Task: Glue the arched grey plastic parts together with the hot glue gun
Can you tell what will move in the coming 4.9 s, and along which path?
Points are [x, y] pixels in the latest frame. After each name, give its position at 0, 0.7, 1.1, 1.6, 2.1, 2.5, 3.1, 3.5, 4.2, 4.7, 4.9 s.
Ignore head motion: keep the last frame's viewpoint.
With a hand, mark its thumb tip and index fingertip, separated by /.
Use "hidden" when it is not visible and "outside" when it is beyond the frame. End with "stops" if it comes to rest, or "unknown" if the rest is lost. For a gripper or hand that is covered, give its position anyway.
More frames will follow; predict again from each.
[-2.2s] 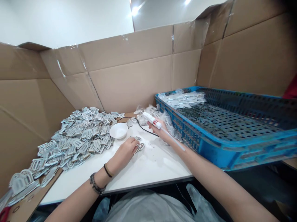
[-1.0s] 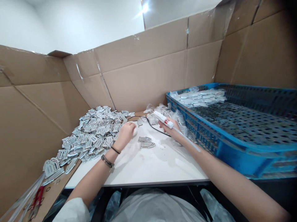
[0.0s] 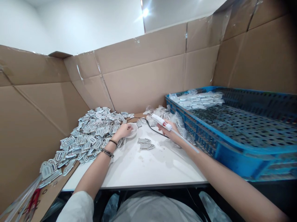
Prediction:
white hot glue gun: [162, 123] [162, 123] [162, 123] [162, 123] [161, 124] [162, 124] [162, 125] [162, 125] [159, 130] [158, 132] [157, 132]
arched grey plastic part: [144, 141] [144, 141] [144, 141] [144, 141] [144, 141] [145, 141] [141, 137] [134, 129] stops
left hand: [132, 129]/[132, 132] [135, 126]/[132, 125] [147, 137]/[145, 139] [136, 138]/[136, 141] [143, 140]/[144, 142] [143, 142]/[145, 140] [144, 137]/[142, 138] [141, 128]/[140, 128] [140, 126]/[142, 129] [142, 132]/[142, 133] [143, 132]/[142, 133]
right hand: [157, 125]/[160, 127] [157, 125]/[159, 126] [157, 125]/[159, 126] [157, 125]/[159, 126] [156, 126]/[159, 128] [156, 127]/[159, 128] [156, 127]/[159, 128] [155, 127]/[159, 129] [153, 134]/[158, 137] stops

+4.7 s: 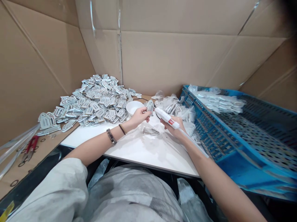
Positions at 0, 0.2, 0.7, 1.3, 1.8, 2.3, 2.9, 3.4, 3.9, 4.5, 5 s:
white hot glue gun: [167, 119] [168, 119] [168, 119] [169, 117] [173, 115] [168, 118] [166, 119] [167, 117] [169, 116] stops
arched grey plastic part: [150, 108] [151, 108] [151, 108] [153, 110] [149, 109] [150, 111] [150, 112] [150, 115] [115, 92] hidden hidden
left hand: [151, 114]/[150, 115] [151, 114]/[151, 114] [152, 114]/[151, 114] [153, 117]/[153, 117] [147, 112]/[145, 113] [151, 109]/[148, 106] [151, 110]/[150, 107] [151, 113]/[149, 111] [119, 94]/[118, 98] [132, 96]/[133, 98] [150, 135]/[152, 128]
right hand: [160, 120]/[164, 124] [161, 119]/[165, 125] [163, 120]/[167, 126] [164, 117]/[168, 124] [166, 114]/[168, 122] [161, 119]/[167, 125] [163, 122]/[166, 127] [164, 118]/[166, 124] unknown

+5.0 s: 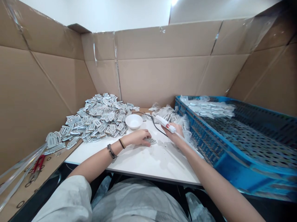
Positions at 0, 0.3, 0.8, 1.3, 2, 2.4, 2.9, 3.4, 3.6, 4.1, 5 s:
white hot glue gun: [166, 125] [165, 125] [164, 124] [164, 124] [164, 125] [164, 125] [164, 125] [164, 125] [164, 128] stops
arched grey plastic part: [150, 141] [150, 141] [150, 141] [149, 139] [148, 131] [150, 129] [146, 125] [146, 124] [146, 122] stops
left hand: [150, 146]/[151, 139] [148, 142]/[149, 140] [149, 138]/[149, 139] [150, 144]/[148, 140] [149, 131]/[151, 131] [150, 131]/[152, 130] [149, 127]/[148, 126] [148, 125]/[147, 125] [149, 125]/[147, 124] [151, 127]/[148, 124] [151, 125]/[149, 124]
right hand: [162, 125]/[168, 132] [162, 126]/[167, 133] [162, 127]/[167, 133] [162, 127]/[166, 133] [161, 127]/[166, 133] [161, 127]/[166, 133] [161, 128]/[167, 134] [160, 128]/[166, 133] [158, 129]/[164, 134] [157, 130]/[163, 135] [157, 129]/[162, 135]

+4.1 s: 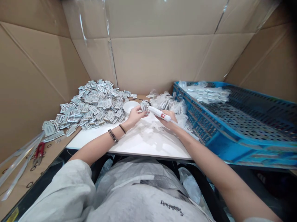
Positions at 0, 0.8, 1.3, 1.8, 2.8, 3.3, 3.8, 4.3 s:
white hot glue gun: [160, 114] [161, 113] [163, 111] [166, 109] [163, 112] [162, 112] [163, 111] [164, 111]

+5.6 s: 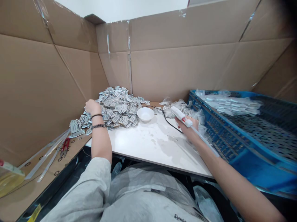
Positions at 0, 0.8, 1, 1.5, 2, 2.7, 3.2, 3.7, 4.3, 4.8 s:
white hot glue gun: [181, 117] [193, 104] [189, 106] [183, 114] [185, 114] [184, 115] [186, 114] [185, 113] [189, 111] [188, 112]
small clear plastic bag: hidden [193, 135] [193, 135] [156, 131] [161, 135] [156, 122] hidden hidden hidden hidden
arched grey plastic part: hidden hidden hidden [156, 132] [160, 135] [155, 126] [157, 124] [157, 124] [157, 124] [163, 127]
arched grey plastic part: hidden hidden hidden [155, 134] [160, 137] [158, 129] [159, 132] stops
left hand: [100, 96]/[99, 102] [193, 140]/[187, 137] [188, 134]/[187, 136] [161, 122]/[159, 122] [162, 141]/[162, 134] [157, 112]/[158, 116] [201, 204]/[200, 201] unknown
right hand: [175, 116]/[181, 125] [187, 105]/[187, 109] [185, 106]/[185, 109] [180, 114]/[181, 117] [181, 113]/[184, 120] [181, 114]/[182, 120] [182, 113]/[183, 120] [183, 112]/[184, 118] stops

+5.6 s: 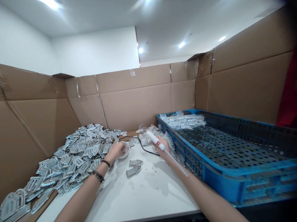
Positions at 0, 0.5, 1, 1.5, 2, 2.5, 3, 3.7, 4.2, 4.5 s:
left hand: [122, 152]/[124, 151] [121, 145]/[122, 146] [125, 146]/[124, 146] [135, 160]/[135, 163] [134, 158]/[137, 160] [134, 167]/[142, 168] [124, 150]/[126, 151] [126, 158]/[128, 154] [125, 152]/[126, 147] [124, 147]/[123, 139]

